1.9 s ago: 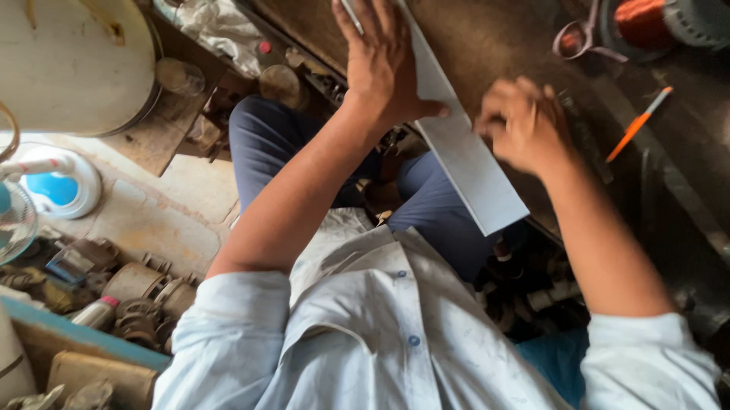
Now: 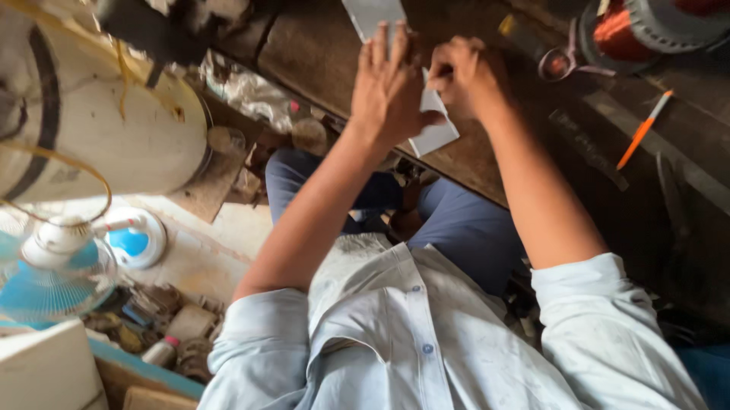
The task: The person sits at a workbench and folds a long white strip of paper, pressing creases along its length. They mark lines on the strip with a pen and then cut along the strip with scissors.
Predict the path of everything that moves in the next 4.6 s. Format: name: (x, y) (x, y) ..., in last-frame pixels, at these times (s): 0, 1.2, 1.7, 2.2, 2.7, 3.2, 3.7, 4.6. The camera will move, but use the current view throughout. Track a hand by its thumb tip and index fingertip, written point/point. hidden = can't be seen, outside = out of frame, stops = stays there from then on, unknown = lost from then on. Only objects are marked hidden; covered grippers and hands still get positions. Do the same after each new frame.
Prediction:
long white paper strip: (394, 57) (419, 89) (420, 91) (425, 99) (398, 61) (416, 77) (418, 75) (430, 91)
left hand: (436, 116)/(417, 26) (453, 148)/(404, 55) (447, 149)/(401, 61) (448, 143)/(406, 62) (451, 140)/(404, 54) (454, 137)/(406, 54) (452, 140)/(405, 55) (452, 138)/(405, 68)

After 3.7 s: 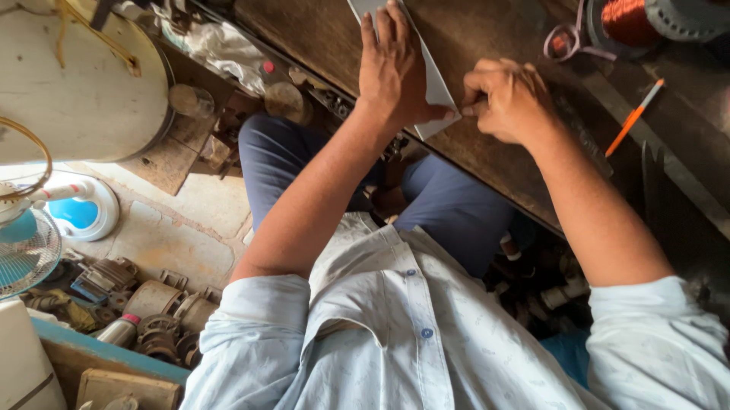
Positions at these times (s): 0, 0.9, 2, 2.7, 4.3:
long white paper strip: (413, 43) (423, 62) (420, 52) (397, 68) (399, 66)
left hand: (443, 117)/(401, 18) (443, 114)/(399, 33) (443, 117)/(411, 22) (459, 209)/(428, 106) (499, 251)/(525, 231)
right hand: (472, 110)/(477, 105) (466, 109)/(477, 102) (424, 36)/(432, 23) (437, 85)/(447, 79) (478, 90)/(502, 41)

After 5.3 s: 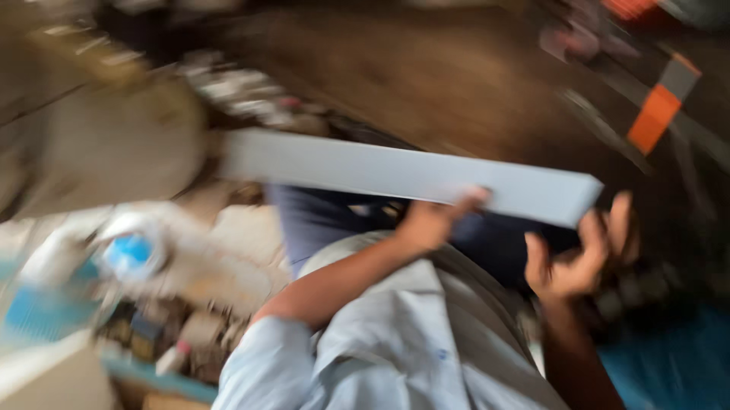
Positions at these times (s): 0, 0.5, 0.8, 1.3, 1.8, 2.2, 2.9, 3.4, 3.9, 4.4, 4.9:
long white paper strip: (411, 173) (356, 171) (387, 169) (358, 154) (347, 146) (320, 146) (329, 150) (331, 155) (325, 151) (328, 160) (332, 163)
large metal scissors: (692, 177) (692, 177) (692, 177) (700, 240) (493, 221) (474, 211) (464, 211) (460, 217) (463, 215) (473, 216) (476, 216)
left hand: (478, 197)/(482, 196) (491, 202)/(491, 198) (482, 187)/(481, 185) (481, 149)/(482, 141) (471, 138)/(474, 129) (474, 143)/(480, 133) (480, 147)/(484, 135) (482, 150)/(486, 137) (478, 151)/(483, 137) (489, 175)/(491, 169) (490, 180)/(492, 175)
right hand: (531, 233)/(583, 215) (544, 230)/(568, 205) (684, 287)/(725, 275) (664, 289)/(666, 289) (485, 281)/(480, 256) (480, 274)/(481, 253) (477, 269)/(486, 254) (472, 260)/(486, 253) (470, 256)/(484, 256) (477, 263)/(485, 241) (476, 259)/(484, 243)

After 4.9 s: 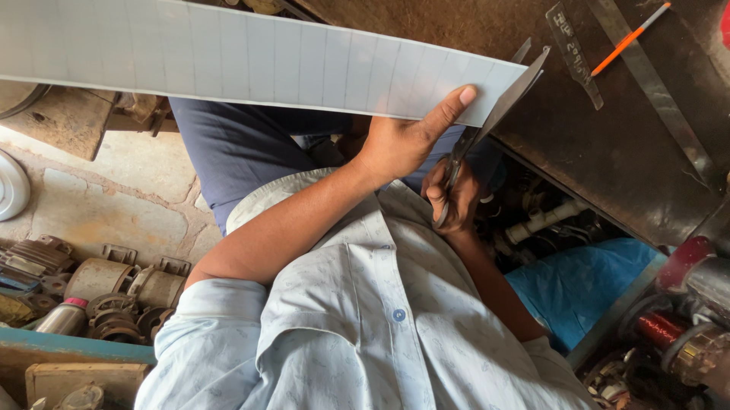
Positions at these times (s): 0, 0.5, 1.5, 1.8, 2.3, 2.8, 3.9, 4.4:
long white paper strip: (268, 59) (261, 57) (256, 43) (250, 44) (258, 54) stops
large metal scissors: (476, 137) (473, 132) (475, 122) (456, 127) (457, 127) (457, 126) (466, 129) (465, 124)
left hand: (465, 99)/(464, 96) (464, 96)/(463, 94) (445, 74)/(443, 69) (438, 55)/(442, 44) (448, 65)/(449, 55) (447, 65)/(449, 62) (461, 89)/(460, 84) (456, 86)/(456, 85)
right hand: (432, 192)/(437, 175) (427, 184)/(435, 181) (442, 180)/(440, 167) (424, 202)/(425, 171) (420, 197)/(428, 171) (418, 191)/(427, 172) (429, 184)/(427, 162) (420, 169)/(427, 168)

